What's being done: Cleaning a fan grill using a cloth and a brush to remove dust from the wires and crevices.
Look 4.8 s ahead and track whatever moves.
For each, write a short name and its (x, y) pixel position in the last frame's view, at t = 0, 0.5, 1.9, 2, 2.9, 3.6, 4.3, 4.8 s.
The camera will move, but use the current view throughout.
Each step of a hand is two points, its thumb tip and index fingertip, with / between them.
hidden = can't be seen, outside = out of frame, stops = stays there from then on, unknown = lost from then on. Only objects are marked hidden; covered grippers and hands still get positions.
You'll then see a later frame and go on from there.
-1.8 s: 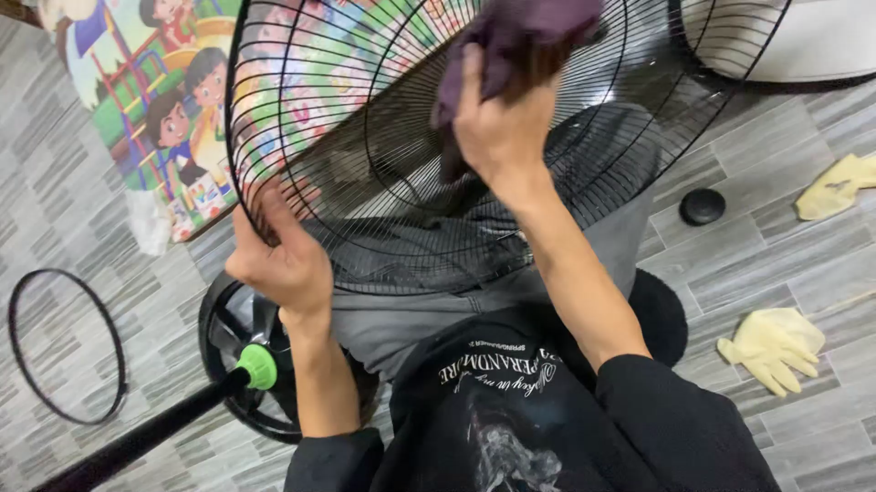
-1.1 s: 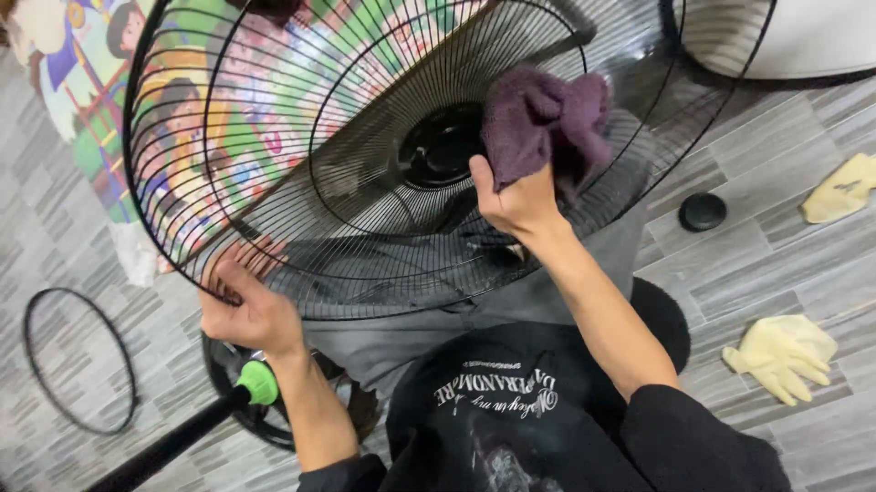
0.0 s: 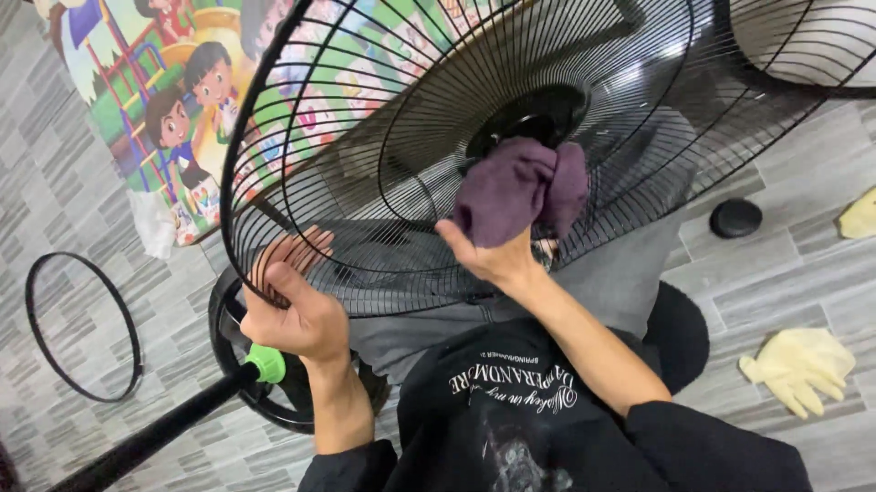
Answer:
black wire fan grill: (513, 116) (500, 106) (489, 138) (491, 129) (484, 125) (483, 134) (472, 135) (486, 130)
purple cloth: (520, 189) (531, 169) (564, 157) (592, 137) (531, 170) (564, 158) (545, 170) (563, 173)
left hand: (265, 265)/(286, 243) (267, 245)/(290, 223) (271, 271)/(285, 245) (271, 272)/(284, 252) (264, 266)/(277, 244) (257, 273)/(271, 247) (247, 292)/(271, 261) (261, 292)/(285, 264)
right hand: (437, 220)/(463, 216) (456, 186)/(489, 191) (518, 163)/(513, 148) (547, 157)/(542, 142) (493, 176)/(489, 157) (530, 165)/(526, 138) (485, 179)/(487, 174) (511, 164)/(521, 143)

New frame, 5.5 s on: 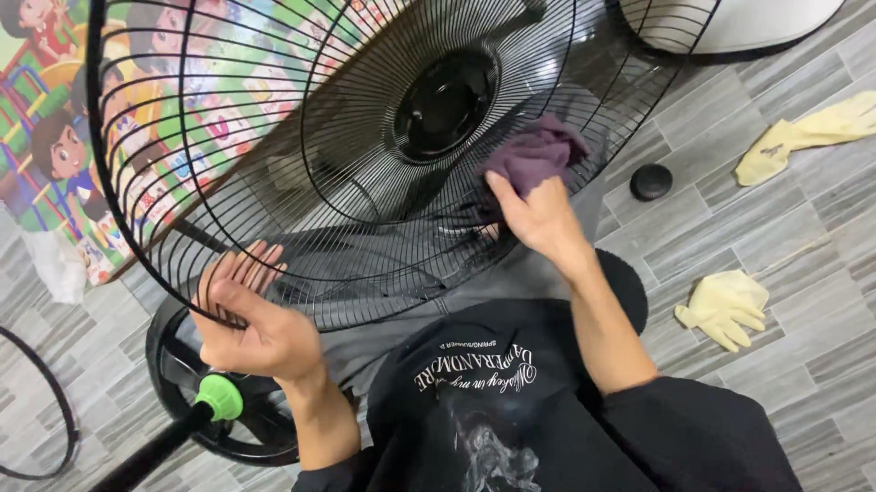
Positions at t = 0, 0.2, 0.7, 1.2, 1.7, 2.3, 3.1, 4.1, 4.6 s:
black wire fan grill: (442, 105) (443, 110) (432, 114) (432, 112) (436, 105) (431, 108) (403, 122) (433, 174) (405, 143)
purple cloth: (537, 156) (582, 169) (561, 185) (562, 148) (563, 149) (496, 184) hidden (466, 257) (466, 257)
left hand: (211, 285)/(229, 255) (217, 284)/(235, 256) (244, 287)/(251, 268) (250, 282)/(259, 263) (249, 278)/(257, 257) (257, 271)/(262, 252) (235, 279)/(236, 264) (263, 336)/(267, 316) (202, 328)/(217, 300)
right hand: (489, 181)/(496, 181) (545, 208)/(579, 219) (535, 144)/(549, 133) (514, 117)/(521, 101) (492, 110)/(507, 80) (489, 121)/(487, 111) (499, 186)/(513, 145) unknown

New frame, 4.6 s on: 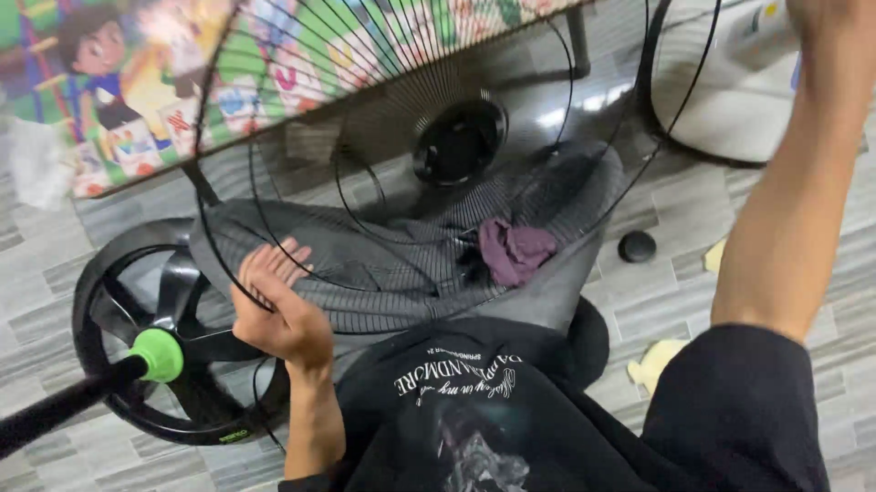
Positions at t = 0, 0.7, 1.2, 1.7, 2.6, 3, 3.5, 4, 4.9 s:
black wire fan grill: (458, 141) (441, 128) (440, 137) stops
purple cloth: (513, 250) (513, 250) (513, 250) (492, 232) (466, 231) (461, 229) (432, 212) (431, 218) (439, 201)
yellow and white toothbrush: hidden (484, 257) (479, 267) (537, 227) (473, 291) (470, 282) (480, 192) (476, 190) (467, 179)
left hand: (256, 272)/(271, 250) (247, 242)/(263, 227) (314, 257)/(273, 262) (453, 248)/(461, 271) (452, 241)/(447, 226) (431, 242)/(420, 225) (408, 218)/(415, 206) (414, 226)/(419, 214) (414, 220)/(417, 205)
right hand: (859, 14)/outside (499, 253)/(508, 233) (489, 250)/(500, 248) (506, 256)/(504, 256) (484, 301)/(491, 326) (482, 282)/(486, 311) (485, 223)/(491, 231) (477, 222)/(487, 236) (464, 222)/(467, 250)

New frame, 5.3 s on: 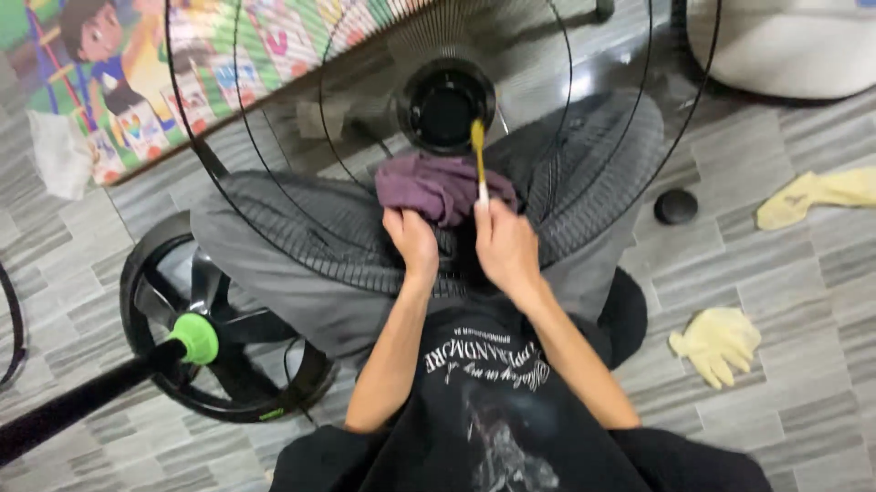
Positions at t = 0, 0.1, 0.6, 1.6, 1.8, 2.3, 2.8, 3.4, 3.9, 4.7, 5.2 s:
purple cloth: (438, 187) (432, 200) (435, 189) (447, 199) (441, 195) (446, 198) (425, 193) (432, 195) (427, 194) (437, 210) (404, 209)
yellow and white toothbrush: (480, 168) (485, 158) (496, 157) (529, 144) (517, 143) (528, 133) (446, 119) (447, 114) (438, 123) (462, 267) (447, 149)
left hand: (413, 208)/(417, 192) (414, 212)/(417, 196) (413, 204)/(419, 188) (415, 207)/(422, 191) (414, 206)/(423, 192) (413, 203)/(427, 195) (415, 204)/(430, 200) (417, 204)/(432, 197) (416, 201)/(433, 199) (415, 212)/(431, 221) (397, 221)/(387, 213)
right hand: (481, 199)/(485, 224) (484, 195)/(490, 220) (496, 190)/(500, 217) (518, 182)/(520, 200) (513, 182)/(515, 201) (511, 175)/(512, 190) (454, 163)/(474, 182) (460, 149)/(481, 170) (452, 152)/(475, 175) (474, 275)/(477, 302) (451, 192)/(472, 211)

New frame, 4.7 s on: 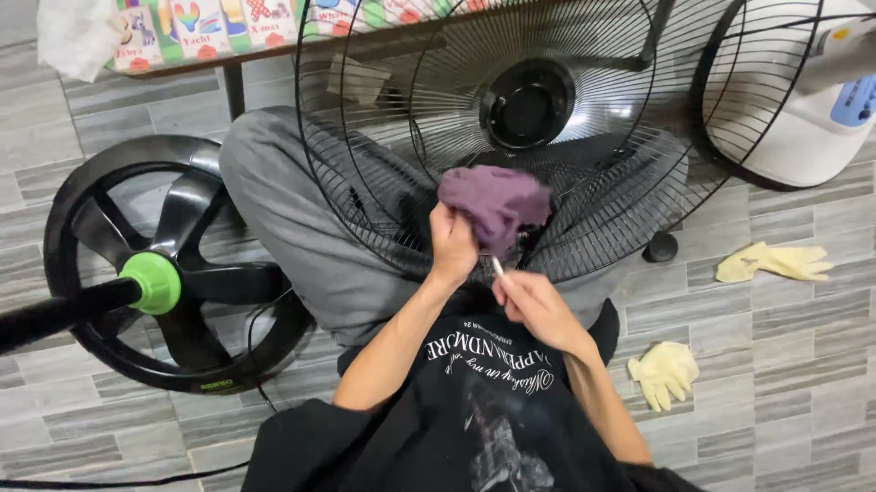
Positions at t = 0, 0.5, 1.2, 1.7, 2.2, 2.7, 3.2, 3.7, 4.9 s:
purple cloth: (493, 202) (436, 188) (432, 185) (433, 188) (436, 194) (432, 192) (431, 192) (398, 183) (405, 180)
yellow and white toothbrush: (497, 267) (520, 143) (486, 173) (501, 153) (497, 174) (506, 147) (504, 152) (490, 239) (562, 158)
left hand: (469, 197)/(483, 211) (426, 197)/(417, 186) (420, 190)/(417, 177) (421, 194)/(421, 180) (427, 195)/(431, 180) (428, 194)/(437, 178) (428, 195)/(441, 179) (404, 184)/(403, 158) (391, 176)/(363, 156)
right hand: (509, 278)/(502, 305) (510, 188)/(519, 212) (491, 200)/(501, 220) (497, 198)/(506, 220) (500, 212)/(501, 233) (504, 194)/(508, 217) (501, 203)/(505, 225) (510, 269)/(514, 285) (566, 198)/(572, 218)

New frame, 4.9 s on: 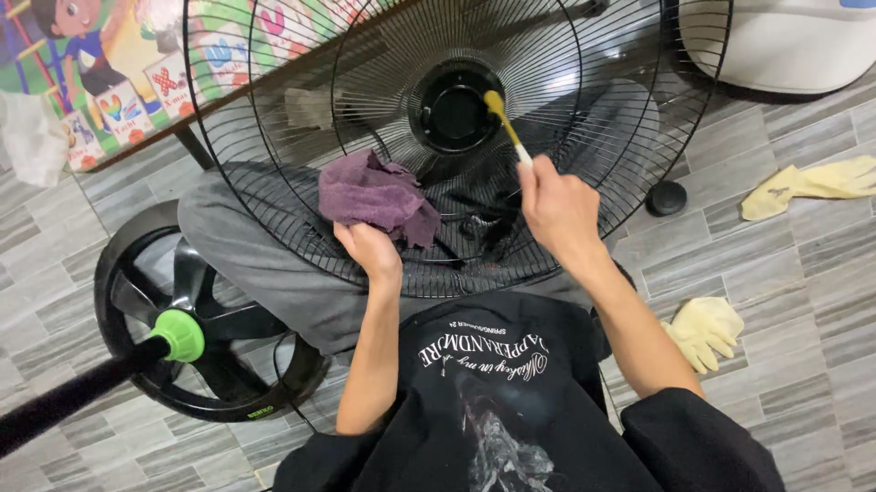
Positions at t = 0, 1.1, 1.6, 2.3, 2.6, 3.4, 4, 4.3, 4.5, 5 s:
black wire fan grill: (457, 107) (457, 107) (457, 107) (457, 107) (457, 107) (511, 108) (514, 114) (507, 111) stops
purple cloth: (376, 197) (380, 205) (372, 200) (399, 205) (413, 200) (459, 23) (520, 186) (469, 185) (430, 181) (453, 185)
yellow and white toothbrush: (511, 133) (525, 108) (504, 87) (525, 164) (549, 110) (770, 160) (772, 161) (764, 156) (766, 153) (758, 148)
left hand: (361, 197)/(334, 186) (339, 207)/(314, 197) (351, 216)/(328, 206) (393, 202)/(371, 192) (406, 199)/(386, 190) (510, 68)/(512, 53) (522, 239)/(534, 218) (466, 243)/(454, 216) (403, 215)/(377, 205) (491, 242)/(491, 203)
right hand: (524, 170)/(542, 187) (526, 155)/(537, 181) (509, 136)/(512, 166) (523, 198)/(525, 221) (548, 154)/(547, 181) (697, 156)/(713, 178) (701, 155)/(716, 176) (696, 152)/(710, 174) (695, 151)/(707, 173) (690, 147)/(700, 170)

